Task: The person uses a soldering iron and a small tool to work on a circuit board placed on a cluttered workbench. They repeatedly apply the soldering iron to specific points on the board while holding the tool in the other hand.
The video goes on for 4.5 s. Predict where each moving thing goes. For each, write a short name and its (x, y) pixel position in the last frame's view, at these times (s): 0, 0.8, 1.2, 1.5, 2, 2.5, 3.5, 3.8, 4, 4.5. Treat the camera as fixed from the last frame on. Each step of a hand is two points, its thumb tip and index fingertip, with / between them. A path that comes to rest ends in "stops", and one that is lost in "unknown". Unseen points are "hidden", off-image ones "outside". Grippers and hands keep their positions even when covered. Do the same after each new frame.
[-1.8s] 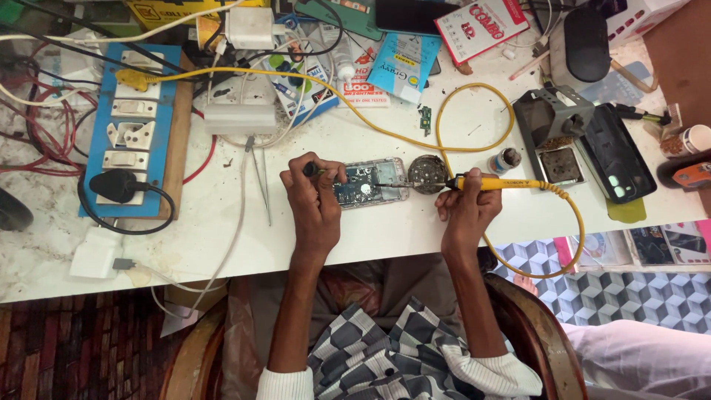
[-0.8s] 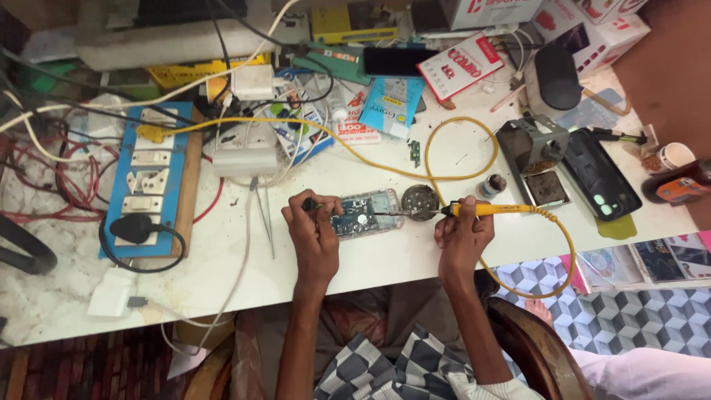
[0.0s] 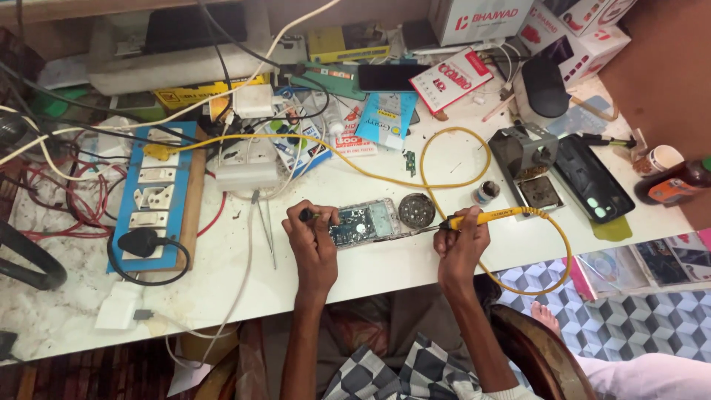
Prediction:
yellow soldering iron: (471, 220) (456, 217) stops
right hand: (474, 210)/(457, 218) (448, 208)/(434, 215) stops

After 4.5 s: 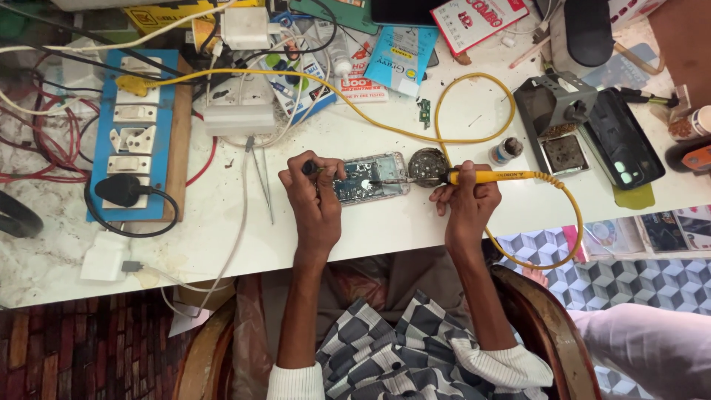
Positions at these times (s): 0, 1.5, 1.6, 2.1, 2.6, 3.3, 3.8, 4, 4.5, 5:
yellow soldering iron: (478, 177) (476, 180) (475, 180) (481, 178) (477, 175) (476, 176) (504, 174) (494, 175) (485, 170) (487, 170)
right hand: (471, 164)/(457, 175) (467, 166)/(460, 173) (466, 167)/(462, 170) (480, 163)/(466, 172) (470, 160)/(459, 171) (466, 164)/(457, 175) (509, 160)/(490, 176) (491, 158)/(477, 176) (478, 155)/(467, 171) (482, 154)/(469, 170)

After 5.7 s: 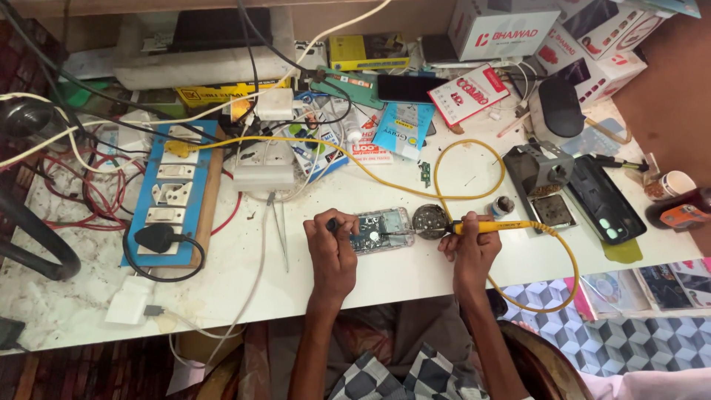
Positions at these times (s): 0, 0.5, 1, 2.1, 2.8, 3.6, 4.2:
right hand: (473, 213)/(463, 224) (474, 214)/(464, 225) (475, 214)/(464, 226) (490, 216)/(474, 228) (479, 216)/(464, 225) (476, 215)/(462, 224) (469, 215)/(458, 225)

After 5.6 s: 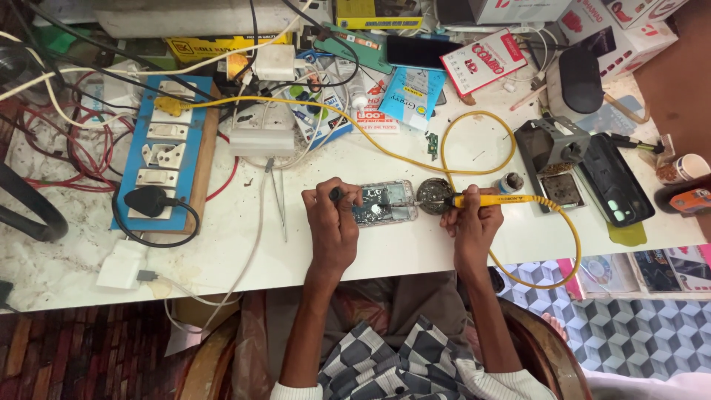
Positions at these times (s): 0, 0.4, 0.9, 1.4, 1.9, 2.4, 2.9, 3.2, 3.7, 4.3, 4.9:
yellow soldering iron: (481, 200) (483, 204) (480, 204) (481, 211) (464, 201) (457, 199) (462, 212) (475, 221) (506, 217) (515, 192) (490, 211)
small black and green screwdriver: (339, 196) (340, 196) (339, 196) (345, 191) (327, 176) (334, 179) (336, 179) (331, 181) stops
left hand: (351, 190)/(352, 189) (352, 192)/(352, 190) (352, 192)/(352, 188) (355, 190)/(354, 189) (340, 175)/(328, 148) (346, 180)/(339, 167) (348, 182)/(341, 171) (345, 180)/(338, 172) (342, 177)/(332, 176) (342, 180)/(332, 180) (343, 182)/(334, 182)
right hand: (475, 186)/(465, 200) (476, 190)/(469, 205) (470, 191)/(465, 203) (470, 201)/(470, 203) (440, 190)/(446, 201) (436, 184)/(440, 202) (441, 190)/(446, 212) (465, 203)/(461, 219) (511, 207)/(487, 208) (518, 184)/(498, 186) (488, 197)/(471, 205)

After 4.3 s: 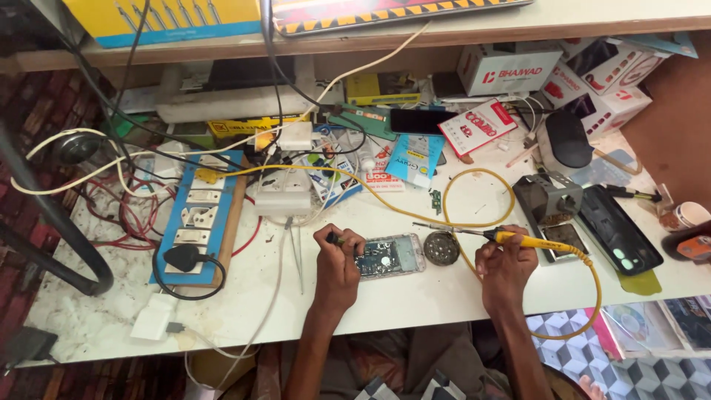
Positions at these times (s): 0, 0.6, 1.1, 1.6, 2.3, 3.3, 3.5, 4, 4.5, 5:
yellow soldering iron: (517, 240) (495, 259) (483, 255) (483, 255) (484, 257) (488, 258) stops
right hand: (518, 232)/(500, 234) (491, 246)/(476, 254) (475, 239)/(462, 252) (475, 240)/(462, 254) (475, 242)/(464, 255) (482, 243)/(469, 257) stops

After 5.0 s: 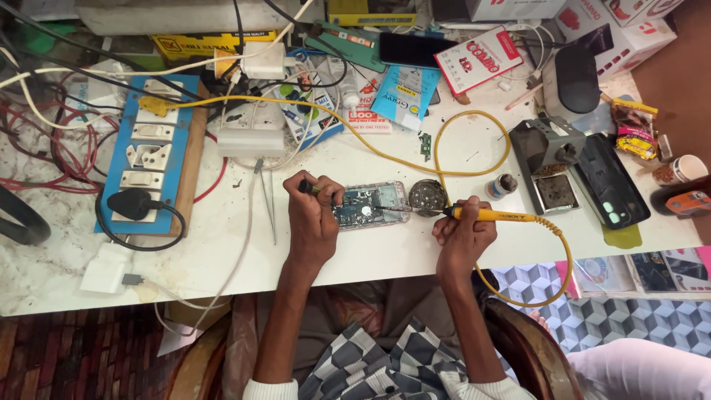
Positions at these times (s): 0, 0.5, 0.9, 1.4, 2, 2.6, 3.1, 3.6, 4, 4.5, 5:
yellow soldering iron: (480, 214) (481, 216) (479, 214) (478, 214) (478, 212) (471, 211) (472, 220) (520, 218) (526, 212) (482, 211) (476, 211)
right hand: (476, 198)/(458, 210) (476, 199)/(460, 211) (473, 198)/(458, 212) (475, 197)/(458, 209) (472, 197)/(457, 208) (459, 197)/(448, 211) (452, 213)/(452, 211) (517, 201)/(505, 210) (517, 201)/(507, 205) (476, 200)/(467, 204) (467, 201)/(458, 203)

